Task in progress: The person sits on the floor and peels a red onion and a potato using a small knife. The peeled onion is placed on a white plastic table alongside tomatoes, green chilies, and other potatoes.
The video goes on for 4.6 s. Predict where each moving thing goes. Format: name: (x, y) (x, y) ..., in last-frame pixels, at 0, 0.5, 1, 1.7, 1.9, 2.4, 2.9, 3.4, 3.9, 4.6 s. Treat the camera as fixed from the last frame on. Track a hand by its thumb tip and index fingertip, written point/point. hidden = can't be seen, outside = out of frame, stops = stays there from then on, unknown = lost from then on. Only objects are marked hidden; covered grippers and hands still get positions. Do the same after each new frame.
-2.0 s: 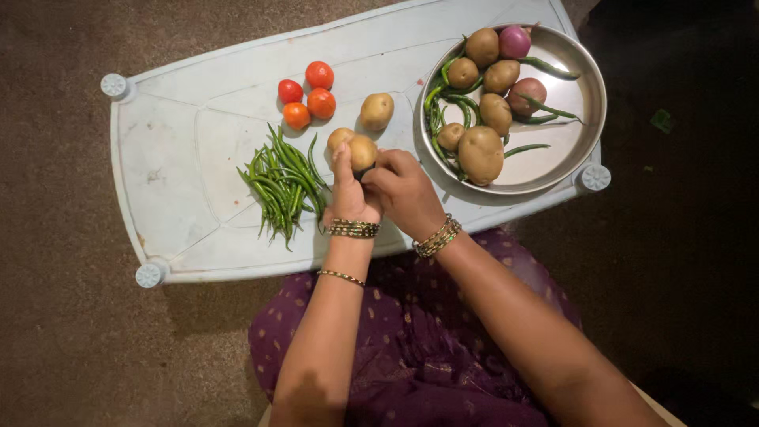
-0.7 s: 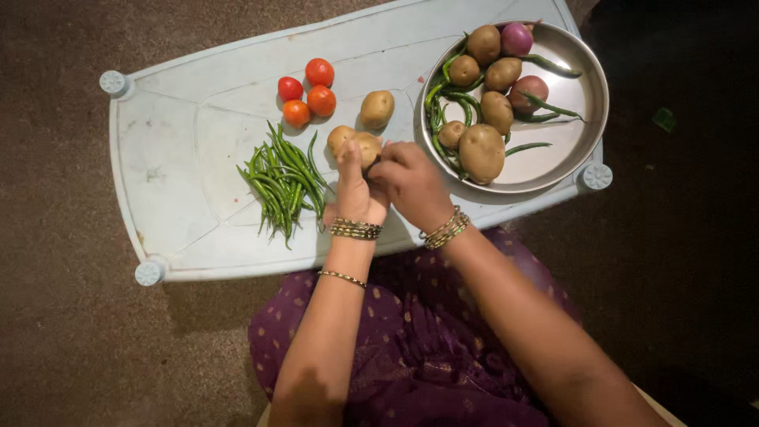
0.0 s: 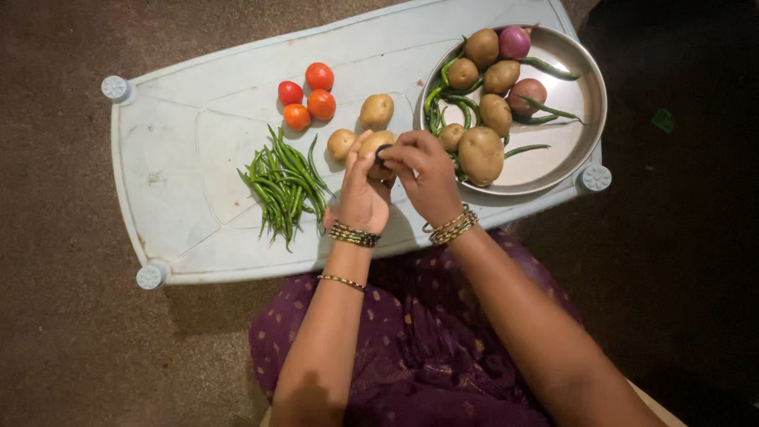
light brown potato: (377, 151) (399, 163) (386, 157) (394, 165) (391, 162) (365, 151) (396, 165) (389, 159) (379, 152) (386, 161)
small black peeling tool: (382, 154) (412, 139) (382, 150) (400, 138) (403, 136) (370, 171) (400, 138) (394, 146) (383, 157) (386, 152)
left hand: (366, 155)/(368, 132) (391, 168)/(393, 138) (364, 152)/(376, 135) (386, 158)/(387, 142) (374, 153)/(382, 138) (347, 150)/(358, 138) (390, 152)/(389, 142) (370, 148)/(375, 137) (362, 146)/(365, 133) (364, 149)/(374, 139)
right hand: (389, 163)/(386, 153) (418, 136)/(411, 133) (385, 168)/(383, 160) (411, 139)/(405, 133) (412, 140)/(405, 132) (378, 183)/(374, 176) (408, 146)/(403, 136) (400, 156)/(397, 147) (388, 169)/(385, 158) (391, 165)/(385, 155)

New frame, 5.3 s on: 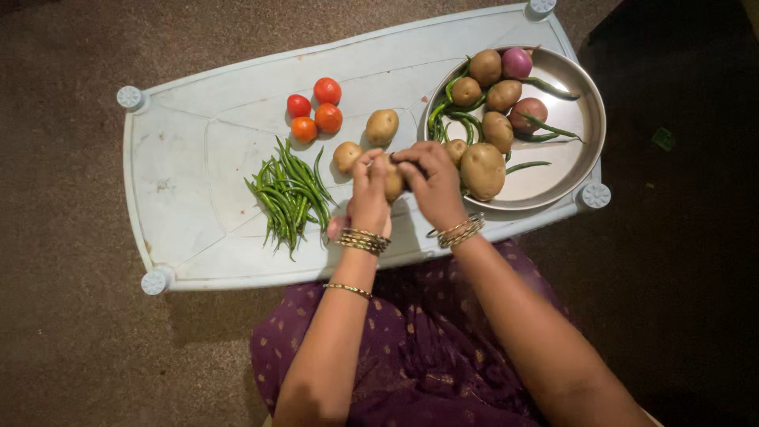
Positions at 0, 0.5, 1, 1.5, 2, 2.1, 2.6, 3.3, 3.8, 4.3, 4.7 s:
light brown potato: (390, 177) (371, 165) (407, 178) (373, 165) (394, 178) (399, 181) (404, 179) (370, 164) (396, 173) (403, 178) (404, 177)
small black peeling tool: (395, 159) (370, 184) (415, 154) hidden hidden hidden (409, 155) (371, 182) (402, 154) (409, 156) (410, 156)
left hand: (377, 160)/(379, 151) (354, 159)/(359, 148) (411, 174)/(401, 155) (354, 159)/(366, 146) (373, 159)/(393, 151) (384, 161)/(400, 152) (411, 176)/(400, 153) (349, 156)/(362, 143) (399, 170)/(391, 147) (418, 188)/(392, 148) (420, 192)/(386, 145)
right hand: (403, 168)/(399, 159) (378, 193)/(373, 184) (421, 151)/(411, 146) (377, 197)/(372, 185) (394, 177)/(391, 165) (403, 167)/(398, 159) (416, 152)/(412, 148) (379, 191)/(374, 182) (410, 159)/(406, 152) stops

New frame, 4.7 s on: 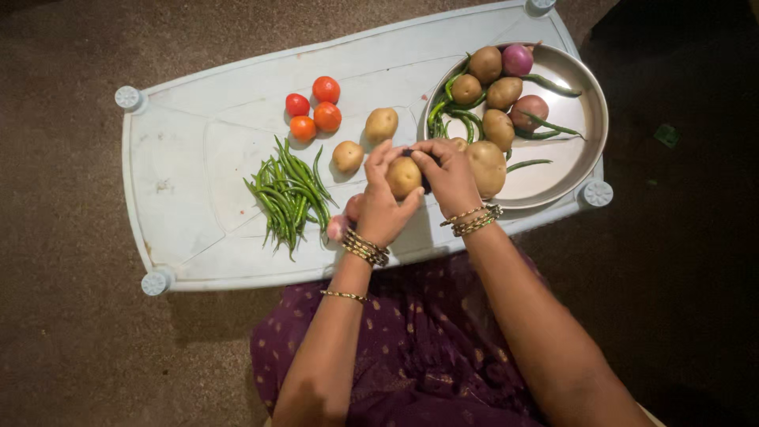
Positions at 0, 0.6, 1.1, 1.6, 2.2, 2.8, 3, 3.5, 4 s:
light brown potato: (403, 176) (387, 171) (398, 174) (391, 168) (371, 163) (393, 174) (388, 174) (370, 162) (401, 173)
small black peeling tool: (409, 154) (407, 171) (403, 157) (389, 166) (371, 177) (396, 149) (394, 155) (371, 179) (410, 152)
left hand: (419, 191)/(385, 143) (405, 182)/(371, 140) (412, 191)/(391, 145) (398, 166)/(390, 144) (354, 156)/(362, 142) (387, 165)/(382, 145) (373, 161)/(374, 145) (352, 157)/(359, 143) (400, 169)/(393, 149)
right hand: (414, 155)/(411, 152) (407, 159)/(407, 163) (409, 157)/(406, 155) (404, 155)/(401, 151) (382, 188)/(369, 182) (407, 153)/(403, 146) (399, 164)/(400, 155) (379, 188)/(378, 180) (417, 149)/(410, 146)

